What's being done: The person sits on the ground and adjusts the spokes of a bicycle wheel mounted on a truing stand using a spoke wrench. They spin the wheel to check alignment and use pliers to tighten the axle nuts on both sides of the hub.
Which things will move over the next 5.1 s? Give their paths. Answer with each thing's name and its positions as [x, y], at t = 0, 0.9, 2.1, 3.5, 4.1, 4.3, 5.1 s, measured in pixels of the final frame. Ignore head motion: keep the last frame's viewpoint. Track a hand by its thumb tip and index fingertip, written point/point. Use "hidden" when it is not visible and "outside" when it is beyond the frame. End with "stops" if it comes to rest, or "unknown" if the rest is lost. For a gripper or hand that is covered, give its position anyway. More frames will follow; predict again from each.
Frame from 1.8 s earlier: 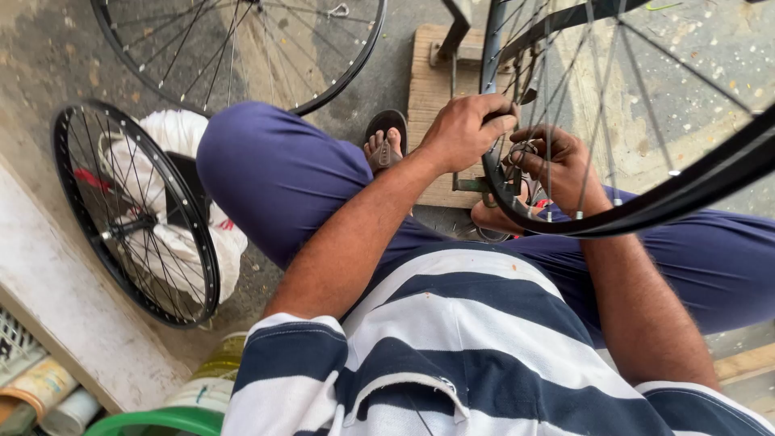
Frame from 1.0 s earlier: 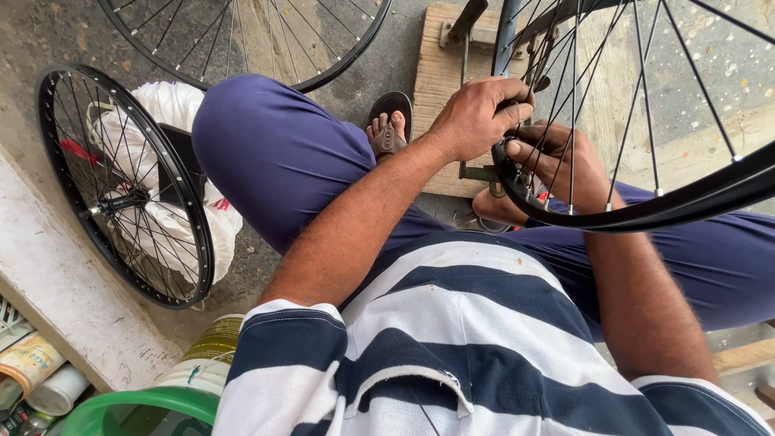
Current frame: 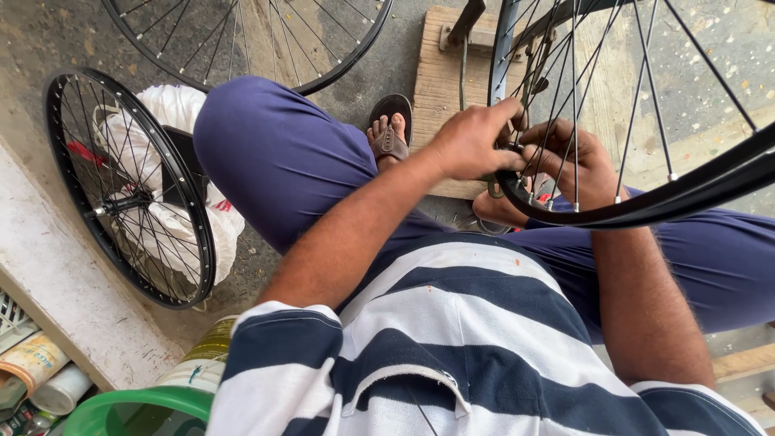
black spoked bicycle wheel: [636, 91] [620, 83] [613, 83] [618, 82] stops
round metal spoke wrench: [516, 148] [544, 140] [528, 140] [510, 142] [511, 135] [534, 124] [504, 134]
left hand: [524, 167]/[516, 124] [535, 108]/[533, 111] [523, 97]/[528, 95] [518, 161]/[520, 137] [504, 82]/[492, 53] [512, 101]/[507, 83] [515, 137]/[497, 124]
right hand: [529, 150]/[524, 139] [542, 143]/[544, 120] [538, 138]/[537, 124] [530, 155]/[536, 129] [521, 133]/[518, 118] [532, 129]/[529, 109] [514, 144]/[521, 123]

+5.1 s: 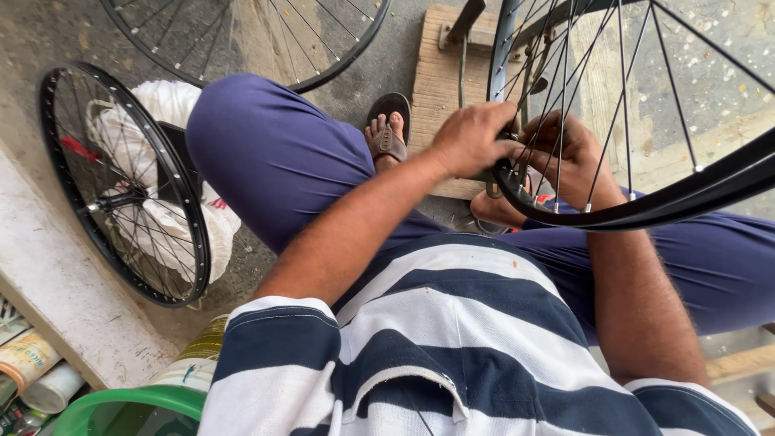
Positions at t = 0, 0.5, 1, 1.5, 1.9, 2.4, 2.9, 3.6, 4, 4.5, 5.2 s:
black spoked bicycle wheel: [632, 92] [683, 80] [637, 113] [629, 126] [637, 127] [605, 103] [603, 102] [607, 103] [604, 103] [604, 98] [621, 103]
round metal spoke wrench: [512, 142] [540, 130] [568, 119] [570, 120] [552, 126] [508, 149] [504, 144] [534, 126] [508, 149] [507, 144] [531, 141]
left hand: [522, 144]/[504, 130] [588, 125]/[577, 113] [498, 214]/[506, 191] [501, 213]/[505, 199] [528, 245]/[522, 220] [541, 88]/[520, 36] [532, 103]/[517, 50] [525, 94]/[513, 69] [521, 114]/[517, 111] [520, 159]/[506, 128] [542, 122]/[528, 76]
right hand: [522, 151]/[529, 131] [519, 134]/[528, 127] [574, 122]/[585, 111] [575, 127]/[587, 115] [558, 129]/[569, 113] [510, 150]/[511, 129] [505, 151]/[504, 137] [535, 136]/[542, 124] [510, 145]/[511, 129] [526, 148]/[525, 131] [530, 137]/[533, 122]

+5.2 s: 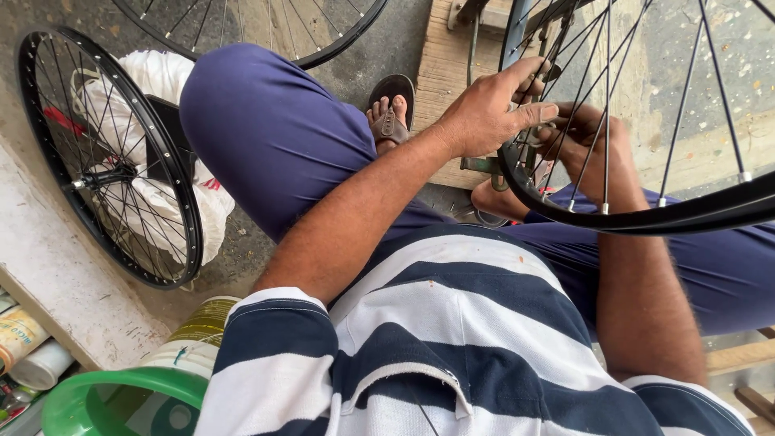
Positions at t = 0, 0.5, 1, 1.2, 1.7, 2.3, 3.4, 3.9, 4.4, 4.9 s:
black spoked bicycle wheel: [639, 97] [634, 98] [635, 96] [635, 91] [637, 91] [651, 77] [667, 112] [686, 115] [682, 118] [635, 92]
round metal spoke wrench: [541, 133] [522, 141] [514, 140] [518, 136] [526, 136] [525, 132] [594, 111] [593, 111] [590, 112] [524, 142]
left hand: [556, 113]/[543, 63] [553, 115]/[543, 66] [554, 109]/[542, 58] [548, 94]/[543, 72] [537, 108]/[540, 100] [532, 133]/[522, 113] [523, 209]/[529, 190] [551, 246]/[552, 218] [551, 241]/[549, 217] [559, 95]/[539, 35]
right hand: [542, 128]/[545, 113] [531, 141]/[522, 128] [536, 111]/[518, 115] [512, 143]/[531, 133] [533, 141]/[529, 121] [543, 142]/[537, 124] [607, 109]/[613, 96] [600, 115]/[607, 103] [595, 112]/[601, 102] [535, 150]/[533, 127]

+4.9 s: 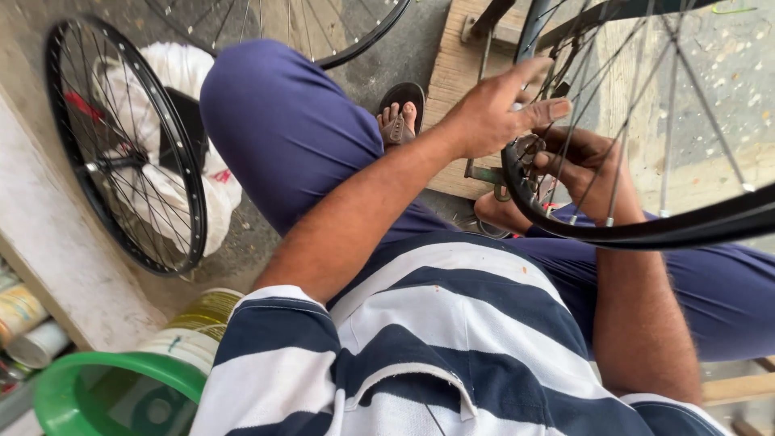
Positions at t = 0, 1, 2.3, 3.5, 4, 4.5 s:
black spoked bicycle wheel: [639, 107] [630, 105] [632, 100] [650, 95] [646, 95] [653, 96]
round metal spoke wrench: [530, 151] [524, 155] [532, 153] [535, 141] [522, 147] [543, 135]
left hand: [565, 105]/[548, 49] [559, 107]/[555, 65] [530, 162]/[549, 142] [549, 116]/[544, 111] [549, 100]/[537, 75] [547, 110]/[551, 99]
right hand: [540, 160]/[539, 137] [552, 133]/[536, 140] [553, 160]/[561, 150] [532, 151]/[541, 135] [525, 154]/[525, 130] [547, 139]/[546, 121]

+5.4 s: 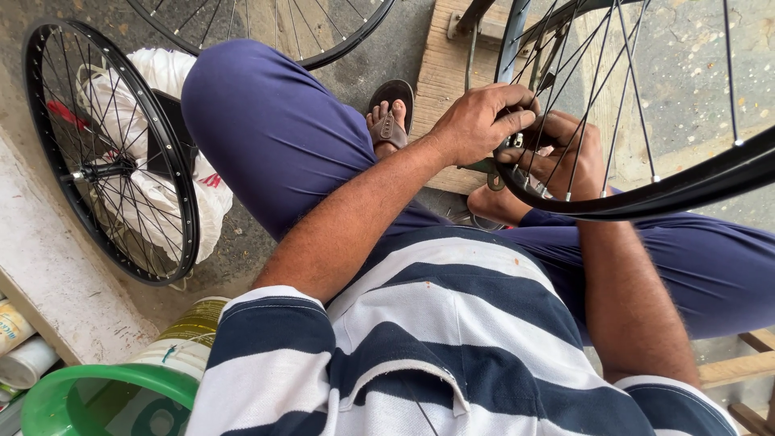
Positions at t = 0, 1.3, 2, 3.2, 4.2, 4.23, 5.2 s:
black spoked bicycle wheel: [634, 90] outside [773, 130] outside outside outside [692, 69]
round metal spoke wrench: [513, 143] [560, 117] [561, 118] [509, 130] hidden hidden [492, 131]
left hand: [533, 116]/[532, 112] [501, 204]/[507, 188] [502, 206]/[506, 189] [448, 143]/[448, 132] [538, 14]/[511, 12] outside [448, 92]/[469, 83]
right hand: [503, 156]/[519, 131] [577, 110]/[579, 111] [578, 111]/[583, 104] [504, 115]/[499, 111] [626, 57]/[643, 27] [640, 42]/[660, 9] outside

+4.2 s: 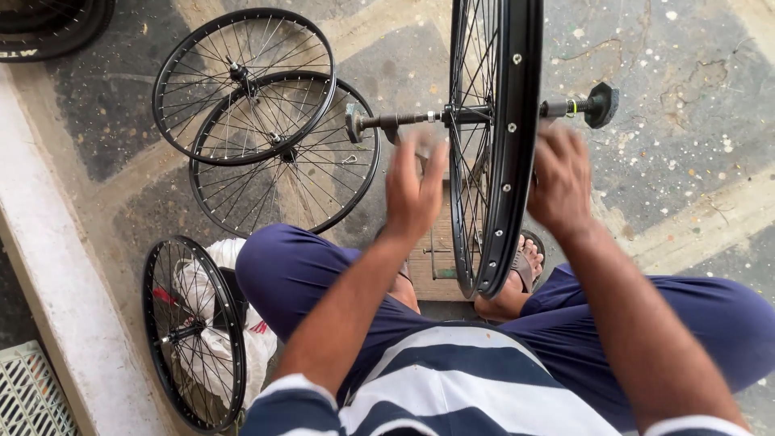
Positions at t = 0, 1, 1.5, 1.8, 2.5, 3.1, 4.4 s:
black spoked bicycle wheel: [494, 127] [518, 171] [502, 143] [523, 124] [496, 119] [496, 119] [463, 125]
black truing stand screw knob: [601, 105] [601, 105] [601, 105] [616, 125] [620, 108] [609, 123] [623, 123]
left hand: [442, 148]/[431, 141] [417, 217]/[427, 208] [505, 270]/[468, 206] [539, 271]/[514, 232] [393, 77]/[367, 61] [396, 106]/[377, 97] [432, 53]/[468, 42]
right hand: [516, 161]/[517, 143] [524, 121]/[521, 126] [536, 116]/[530, 110] [583, 94]/[600, 99] [564, 97]/[595, 76] [572, 92]/[581, 96] [617, 101]/[592, 99]

